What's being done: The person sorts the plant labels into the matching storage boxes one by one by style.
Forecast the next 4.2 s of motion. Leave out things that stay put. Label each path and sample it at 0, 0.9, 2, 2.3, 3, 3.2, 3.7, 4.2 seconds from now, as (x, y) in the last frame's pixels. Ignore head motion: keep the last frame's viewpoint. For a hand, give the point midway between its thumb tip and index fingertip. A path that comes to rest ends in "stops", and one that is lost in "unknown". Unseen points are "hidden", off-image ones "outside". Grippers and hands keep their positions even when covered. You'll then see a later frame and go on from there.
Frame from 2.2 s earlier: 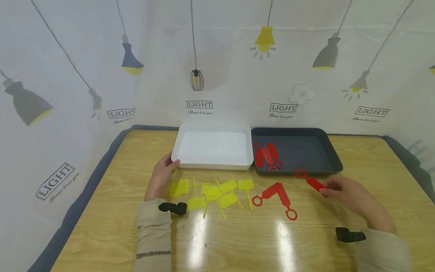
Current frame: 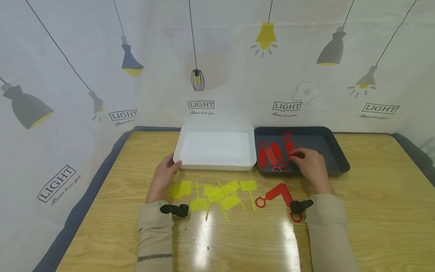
right hand: (287, 154) (284, 159) (284, 158) (287, 149) (285, 163) (280, 172) (276, 182) (280, 185)

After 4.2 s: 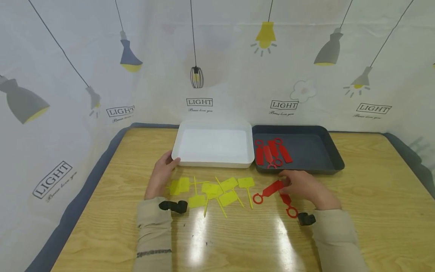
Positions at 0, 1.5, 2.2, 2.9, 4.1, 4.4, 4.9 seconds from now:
red ring-top plant label: (286, 199) (296, 203) (295, 199) (298, 192) (294, 166) (294, 161) (297, 144)
right hand: (277, 182) (282, 189) (283, 182) (293, 176) (300, 162) (300, 158) (304, 147)

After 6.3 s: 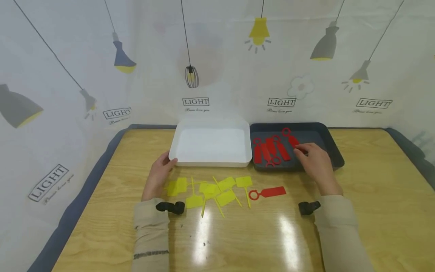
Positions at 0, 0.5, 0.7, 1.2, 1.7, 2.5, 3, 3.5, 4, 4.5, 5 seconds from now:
red ring-top plant label: (292, 140) (292, 146) (292, 149) (292, 150) (292, 150) stops
right hand: (291, 148) (289, 154) (288, 156) (287, 159) (288, 159) (287, 158) (287, 154) (284, 150) (278, 155) (277, 169) (274, 177)

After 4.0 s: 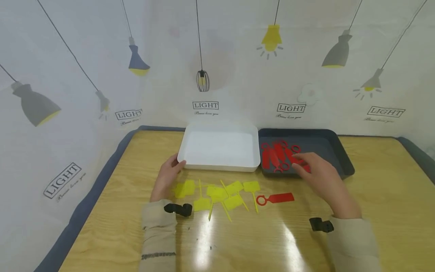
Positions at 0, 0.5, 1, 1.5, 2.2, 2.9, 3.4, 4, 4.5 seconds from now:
red ring-top plant label: (277, 198) (277, 198) (277, 198) (277, 199) (277, 200) (277, 200) (278, 197) (285, 184) (289, 175)
right hand: (287, 160) (286, 174) (282, 182) (281, 191) (281, 194) (284, 198) (285, 198) (290, 186) (294, 173)

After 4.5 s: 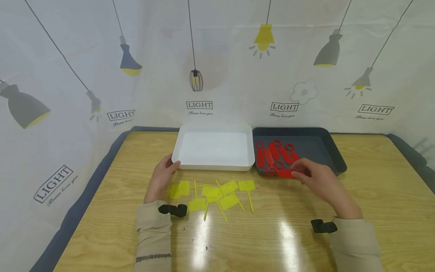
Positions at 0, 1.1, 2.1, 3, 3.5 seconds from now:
red ring-top plant label: (283, 173) (300, 145) (303, 146) (299, 150) (300, 151)
right hand: (287, 171) (303, 148) (302, 149) (295, 157) (295, 159)

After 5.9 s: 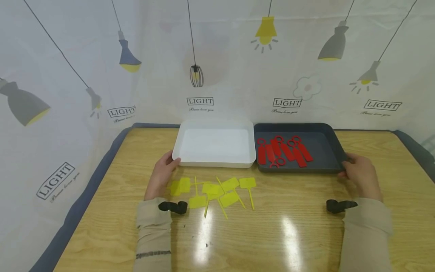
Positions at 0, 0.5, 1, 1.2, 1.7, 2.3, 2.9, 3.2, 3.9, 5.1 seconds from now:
yellow T-shaped plant label: (248, 185) (248, 185) (248, 185) (248, 185) (248, 185) (258, 184) (275, 203) (274, 197) (257, 165) (199, 137)
left hand: (180, 152) (175, 150) (196, 147) (223, 158) (248, 202) (240, 200) (241, 204) (241, 199) (233, 176) (185, 153)

